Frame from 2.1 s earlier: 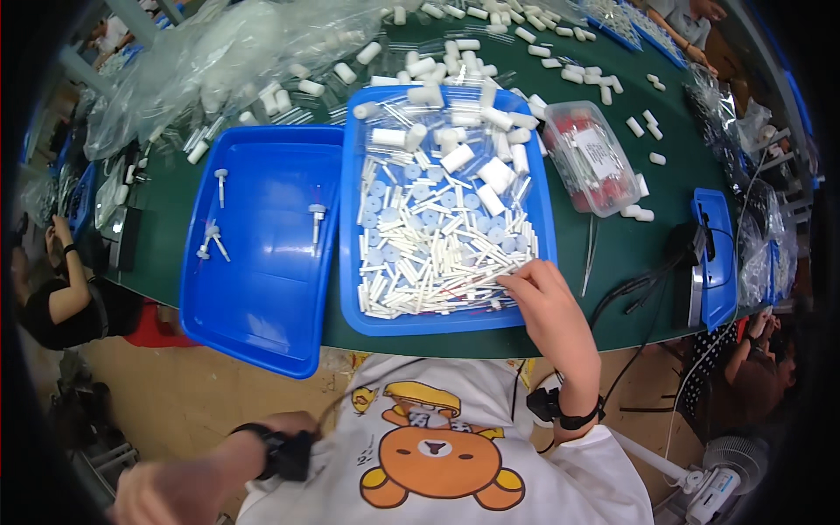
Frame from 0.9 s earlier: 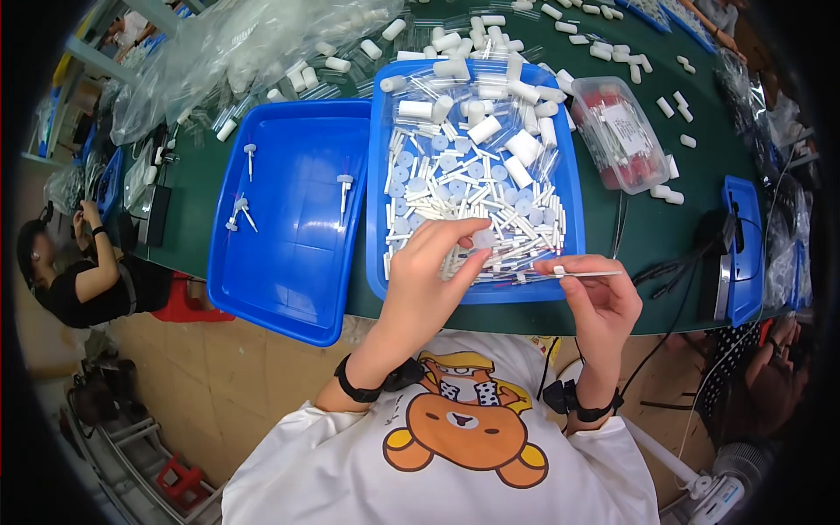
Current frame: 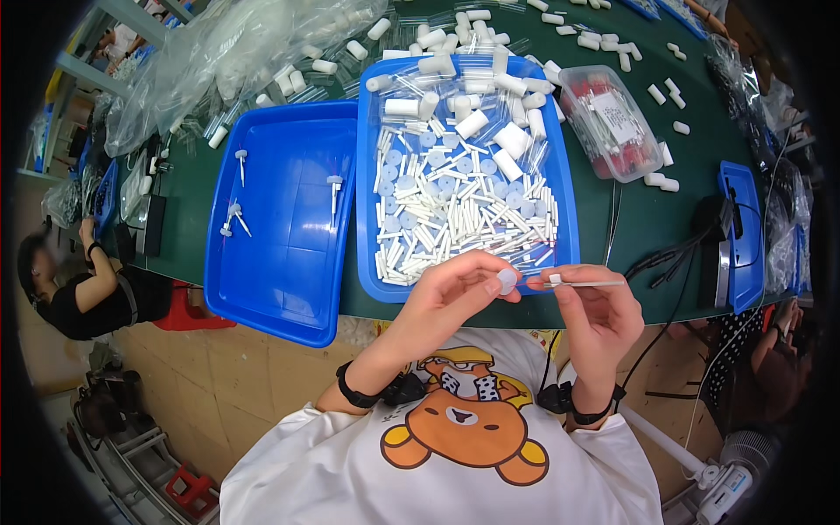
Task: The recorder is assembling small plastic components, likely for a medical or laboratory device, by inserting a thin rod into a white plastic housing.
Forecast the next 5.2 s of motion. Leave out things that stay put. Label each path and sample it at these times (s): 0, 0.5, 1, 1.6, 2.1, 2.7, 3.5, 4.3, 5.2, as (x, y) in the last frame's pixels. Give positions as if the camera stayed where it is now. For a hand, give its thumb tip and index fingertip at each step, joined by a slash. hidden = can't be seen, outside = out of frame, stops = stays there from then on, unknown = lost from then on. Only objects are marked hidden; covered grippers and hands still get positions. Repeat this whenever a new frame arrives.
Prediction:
thin white rod with collar and red wires: (577, 282) (569, 300) (578, 291) (546, 323) (544, 310) (544, 297) (474, 295) (467, 286) (503, 297)
pale blue round plastic cap: (507, 280) (509, 279) (510, 294) (507, 303) (508, 306) (514, 301) (442, 289) (429, 280) (471, 296)
left hand: (496, 283)/(516, 276) (499, 292)/(515, 273) (500, 302)/(518, 281) (499, 317)/(513, 285) (500, 325)/(504, 292) (501, 316)/(505, 292) (453, 306)/(447, 277) (436, 290)/(423, 279) (473, 315)/(476, 297)
right hand: (554, 290)/(562, 274) (542, 305)/(554, 286) (551, 300)/(562, 282) (526, 321)/(536, 304) (526, 315)/(535, 301) (527, 299)/(521, 297) (514, 256)/(517, 246) (508, 302)/(515, 291) (506, 302)/(509, 292)

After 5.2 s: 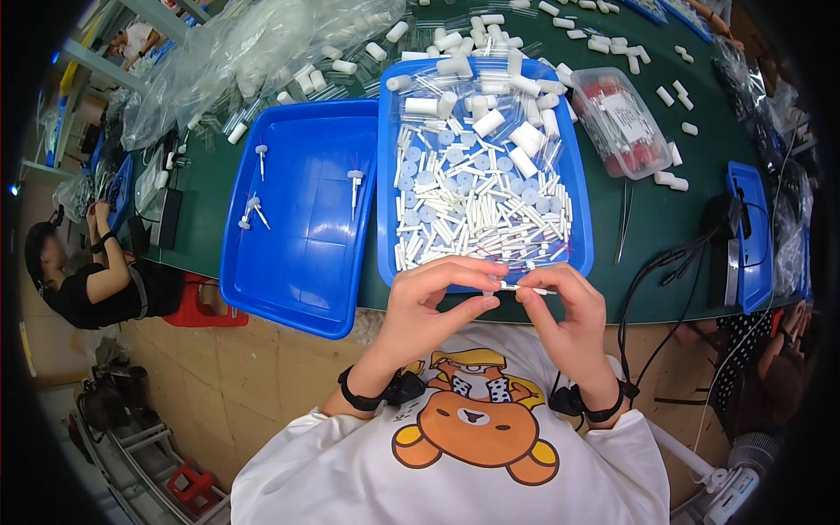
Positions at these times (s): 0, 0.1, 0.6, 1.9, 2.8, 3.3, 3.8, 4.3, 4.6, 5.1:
thin white rod with collar and red wires: (520, 287) (520, 288) (520, 287) (528, 290) (513, 306) (452, 275) (291, 242) (317, 194) stops
pale blue round plastic cap: (490, 286) (490, 286) (490, 287) (497, 292) (485, 300) (424, 270) (285, 261) (334, 186) stops
short white sleeve tube: (533, 290) (533, 290) (532, 288) (533, 290) (516, 307) (454, 275) (291, 241) (317, 194) stops
left hand: (491, 305)/(495, 286) (491, 304)/(494, 285) (492, 305)/(494, 285) (494, 308)/(501, 281) (486, 318)/(479, 291) (426, 282)/(417, 256) (291, 261)/(275, 240) (415, 251)/(418, 238) (486, 262)/(496, 251) (477, 253)/(482, 250)
right hand: (523, 293)/(526, 282) (520, 295)/(526, 283) (517, 295)/(523, 284) (522, 299)/(520, 281) (505, 312)/(509, 299) (520, 288)/(525, 268) (534, 255)/(525, 245) (546, 246)/(538, 238) (573, 250)/(567, 241) (533, 259)/(533, 246)

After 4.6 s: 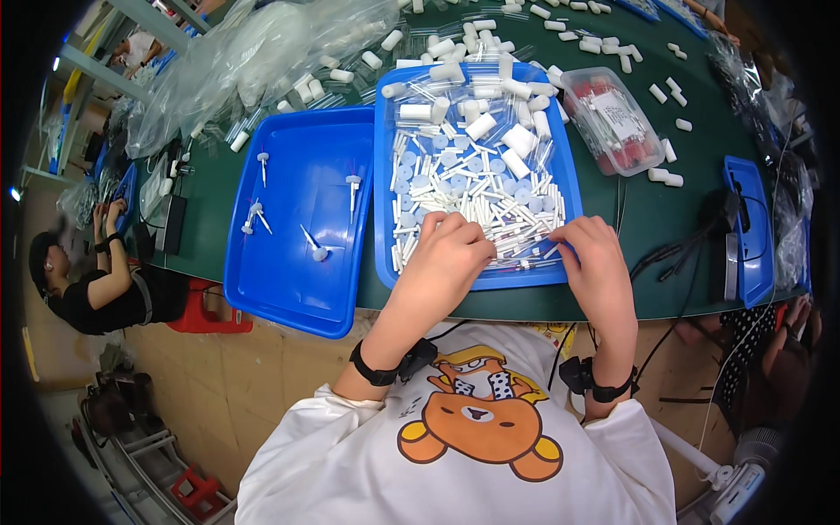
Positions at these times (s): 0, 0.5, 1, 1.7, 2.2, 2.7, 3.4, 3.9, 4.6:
thin white rod with collar and red wires: hidden hidden (504, 244) (557, 246) (598, 254) (607, 269) (582, 276) stops
short white sleeve tube: hidden hidden hidden hidden hidden (550, 258) (564, 277) stops
left hand: (481, 261)/(491, 251) (472, 253)/(478, 250) (491, 256)/(495, 244) (506, 241)/(511, 230) (506, 221)/(505, 207) (542, 265)/(548, 254) (552, 283)/(561, 273) (550, 278)/(557, 267) (550, 280)/(550, 268)
right hand: (567, 248)/(560, 239) (527, 257)/(526, 245) (518, 258)/(520, 242) (563, 261)/(566, 238) (593, 262)/(599, 246) (620, 275)/(633, 261) (586, 286)/(591, 269) (581, 279)/(586, 262) (580, 279)/(584, 263)

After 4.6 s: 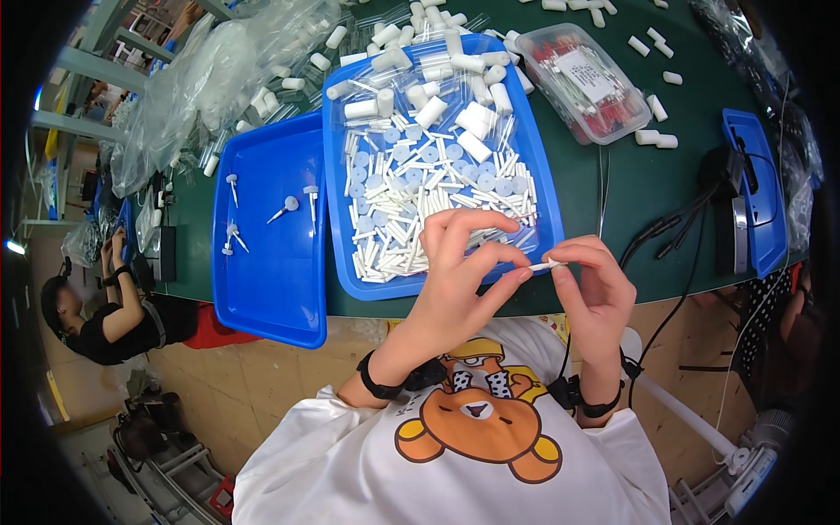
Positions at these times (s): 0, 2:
left hand: (518, 275)/(515, 263) (496, 239)/(514, 216)

